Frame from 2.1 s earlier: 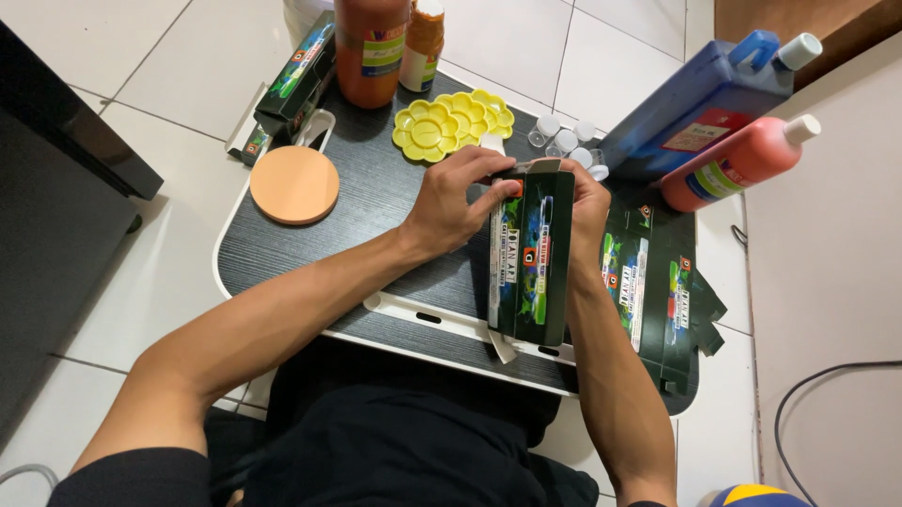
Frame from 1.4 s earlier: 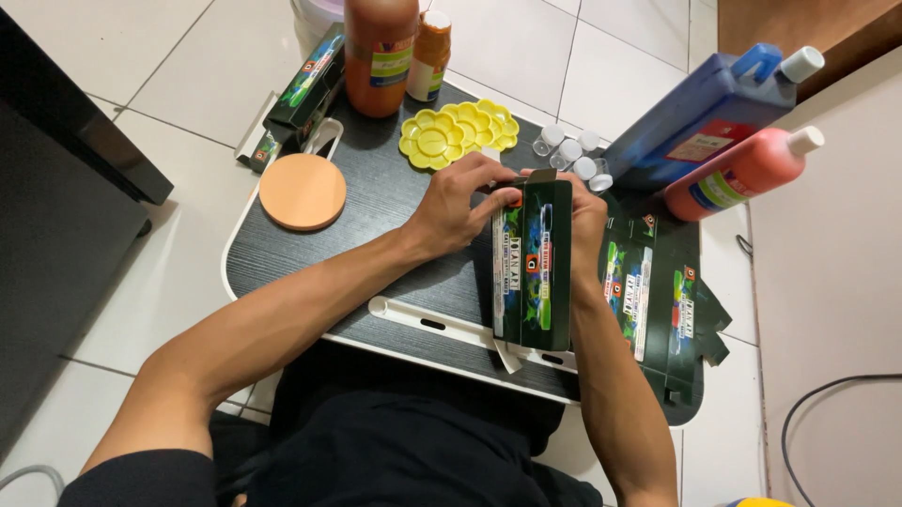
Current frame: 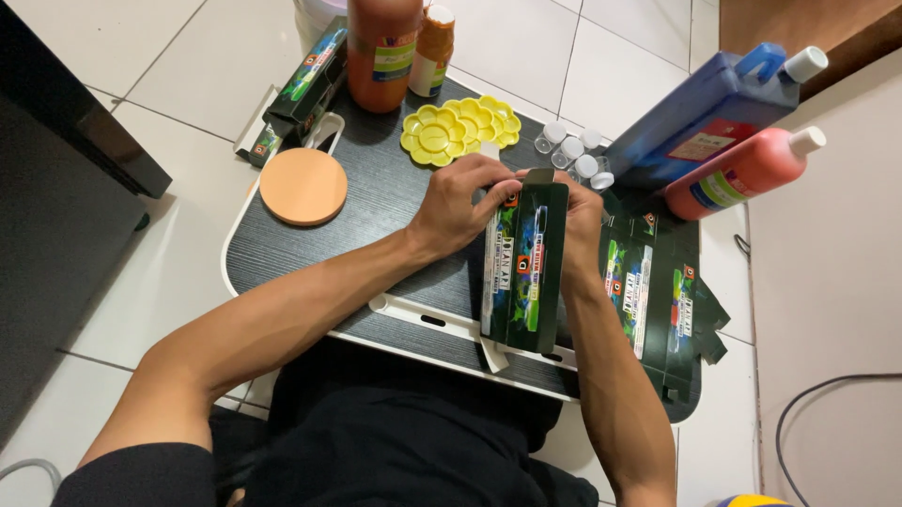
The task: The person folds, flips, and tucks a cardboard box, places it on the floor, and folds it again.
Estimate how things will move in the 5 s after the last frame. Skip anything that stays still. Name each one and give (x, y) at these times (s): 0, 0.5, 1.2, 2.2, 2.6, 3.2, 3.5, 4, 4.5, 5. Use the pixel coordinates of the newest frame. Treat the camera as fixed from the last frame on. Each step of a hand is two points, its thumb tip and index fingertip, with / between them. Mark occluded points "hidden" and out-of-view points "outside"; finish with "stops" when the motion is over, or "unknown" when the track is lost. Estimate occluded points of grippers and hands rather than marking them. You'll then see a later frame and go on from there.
dark green printed cardboard box: (523, 265) (531, 263) (544, 244) (551, 190) (536, 174) (528, 166) (522, 147) (521, 142) (520, 143) (532, 116)
left hand: (517, 182)/(518, 180) (519, 183)/(527, 169) (515, 167)/(518, 159) (504, 213)/(508, 200) (492, 205)/(498, 194) (494, 202)/(499, 197) (500, 206)/(507, 208) (493, 211)/(504, 210) (498, 195)/(510, 191) (492, 179)/(490, 145)
right hand: (519, 190)/(514, 178) (523, 191)/(518, 177) (631, 153)/(557, 170) (556, 250)/(550, 223) (517, 228)/(530, 192) (509, 238)/(515, 235) (510, 204)/(523, 197) (492, 214)/(499, 207) (499, 201)/(499, 193) (503, 200)/(506, 201)

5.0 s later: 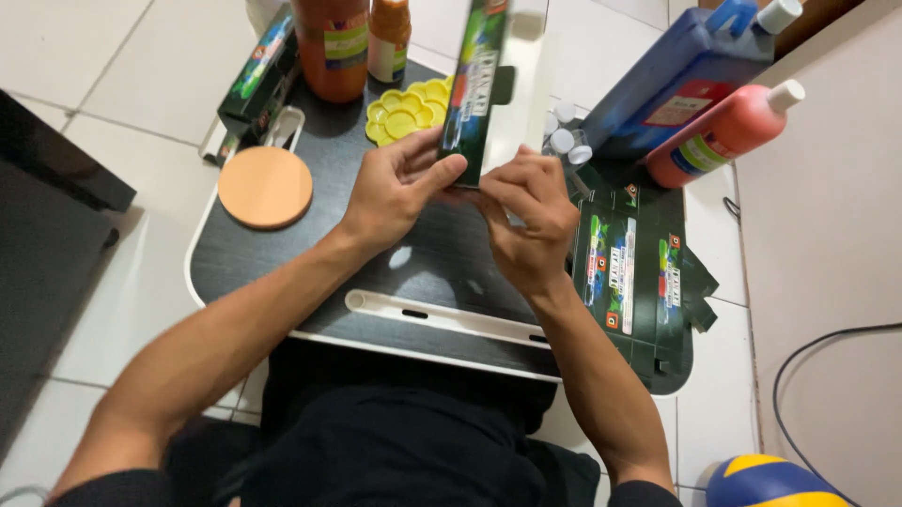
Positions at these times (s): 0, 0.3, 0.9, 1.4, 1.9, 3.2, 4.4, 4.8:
dark green printed cardboard box: (493, 92) (492, 95) (483, 97) (484, 97) (455, 117) (413, 144) (445, 158) (472, 175)
left hand: (458, 162)/(455, 126) (467, 166)/(460, 133) (469, 174)/(457, 145) (468, 171)/(458, 146) (453, 144)/(451, 139) (418, 114)/(395, 105) (472, 183)/(435, 159) (422, 209)/(446, 121)
right hand: (471, 182)/(473, 183) (465, 186)/(470, 181) (472, 184)/(471, 188) (466, 190)/(471, 190) (462, 216)/(464, 215) (447, 239)/(456, 226) (459, 190)/(458, 167) (488, 206)/(487, 188)

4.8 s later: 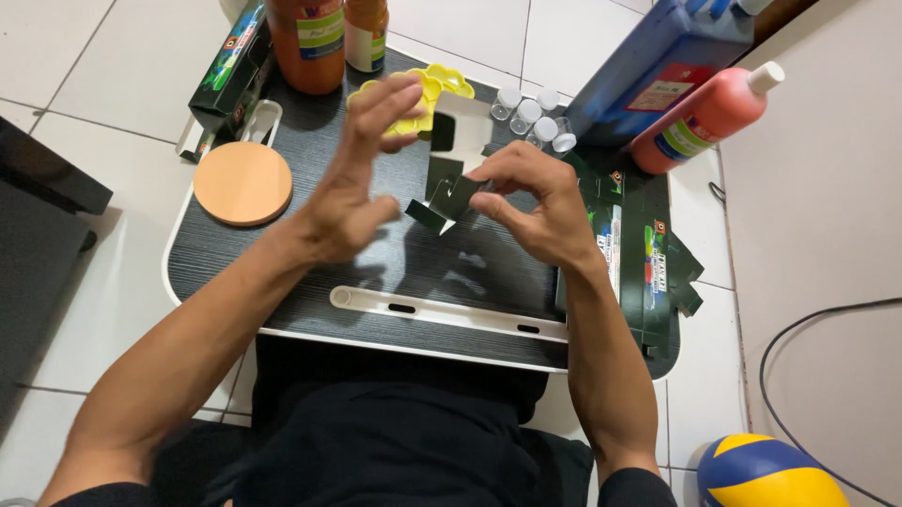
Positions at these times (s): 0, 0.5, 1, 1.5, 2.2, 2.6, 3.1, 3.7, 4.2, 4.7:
dark green printed cardboard box: (454, 166) (441, 181) (440, 184) (444, 176) (463, 152) (465, 151) (465, 154) (474, 166) stops
left hand: (404, 203)/(425, 111) (428, 192)/(425, 190) (436, 207)/(433, 204) (440, 201)/(458, 153) (450, 198)/(413, 134) (443, 181)/(421, 115) (440, 175)/(430, 122) (453, 188)/(442, 152) (447, 192)/(442, 163) (453, 208)/(447, 183)
right hand: (471, 198)/(470, 179) (454, 222)/(454, 212) (447, 218)/(447, 208) (440, 199)/(440, 190) (463, 168)/(468, 149) (462, 166)/(465, 147) (450, 171)/(452, 152) (493, 137)/(478, 130) (439, 179)/(449, 172) (444, 195)/(446, 194)

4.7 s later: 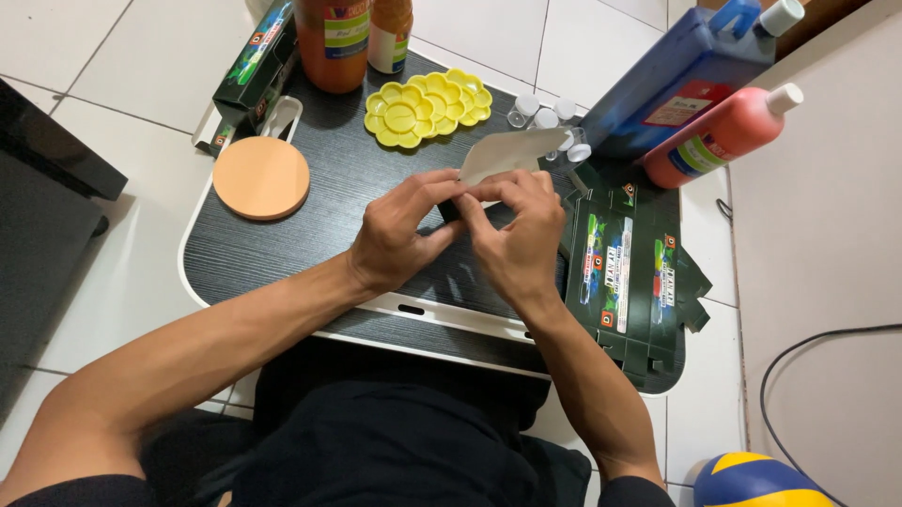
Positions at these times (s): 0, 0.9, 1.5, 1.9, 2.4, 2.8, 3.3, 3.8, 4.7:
dark green printed cardboard box: (490, 172) (483, 161) (512, 154) (490, 174) (476, 176) stops
left hand: (469, 212)/(466, 188) (462, 196)/(425, 188) (454, 174)/(436, 145) (434, 170)/(419, 175) (405, 167)/(402, 148) (398, 157)/(402, 138) (421, 137)/(413, 134) (409, 175)/(421, 140) (426, 160)/(429, 142)
right hand: (462, 199)/(463, 198) (476, 174)/(502, 152) (580, 162)/(582, 151) (553, 193)/(582, 159) (537, 193)/(545, 171) (535, 188)/(544, 165) (543, 169)/(538, 163) (529, 198)/(529, 171) (519, 179)/(527, 163)

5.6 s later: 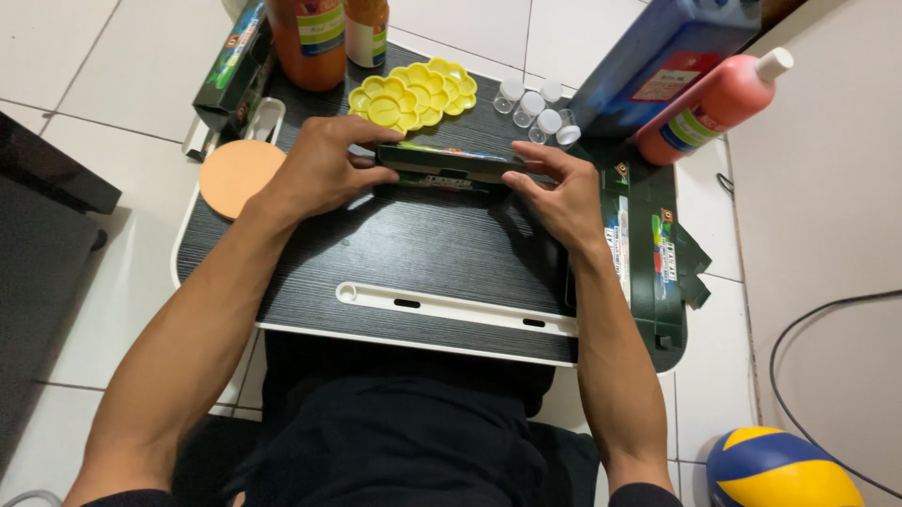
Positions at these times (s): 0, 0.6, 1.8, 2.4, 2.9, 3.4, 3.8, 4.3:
dark green printed cardboard box: (447, 168) (371, 75) (179, 127) (174, 135) stops
flat dark green cardboard box blank: (636, 253) (636, 253) (636, 253) (636, 253) (636, 253) (662, 272) (653, 264) (650, 266)
left hand: (395, 175)/(400, 134) (298, 110)/(286, 48) (201, 177)/(166, 158) (113, 13)/(93, 10) (478, 179)/(477, 172) (475, 201)/(474, 196) stops
right hand: (505, 176)/(518, 141) (535, 153)/(537, 146) (519, 166)/(521, 158) (530, 172)/(531, 163) (617, 210)/(645, 197) (626, 236)/(692, 230) (659, 230)/(718, 223) (688, 229)/(706, 224)

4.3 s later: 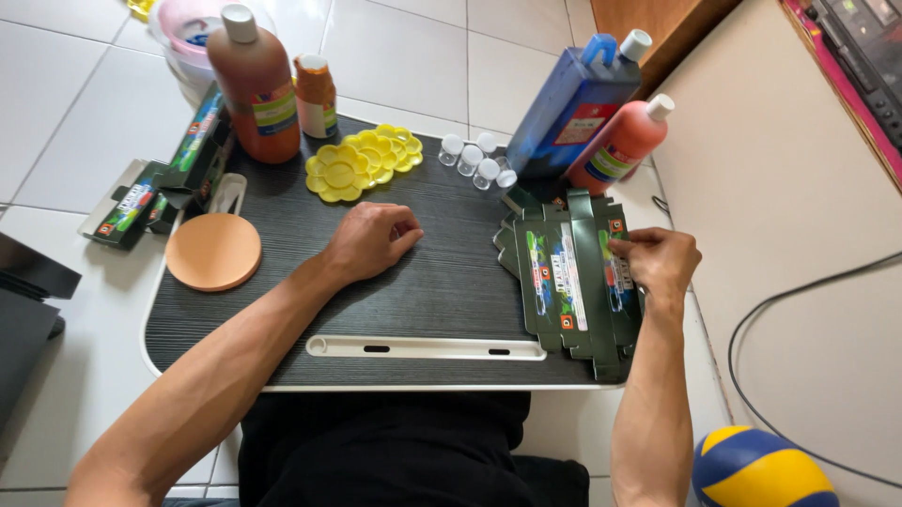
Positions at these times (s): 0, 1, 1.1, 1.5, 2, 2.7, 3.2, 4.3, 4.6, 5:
flat dark green cardboard box blank: (581, 279) (572, 282) (574, 280) (621, 240) (463, 106) (470, 123) (456, 131) (425, 211) (409, 217) (397, 218)
left hand: (418, 235)/(414, 232) (418, 233)/(416, 230) (418, 233)/(416, 231) (425, 223)/(420, 225) (386, 157)/(368, 164) (375, 159)/(409, 140) (455, 228)/(441, 213) (434, 255)/(429, 256) (416, 271)/(412, 272) (417, 279)/(419, 275)
right hand: (613, 244)/(628, 237) (561, 262)/(619, 245) (572, 252)/(628, 237) (681, 207)/(690, 203) (478, 154)/(505, 145) (520, 170)/(533, 152) (498, 173)/(508, 162) (521, 176)/(531, 162) (441, 291)/(447, 261) (431, 279)/(440, 270)

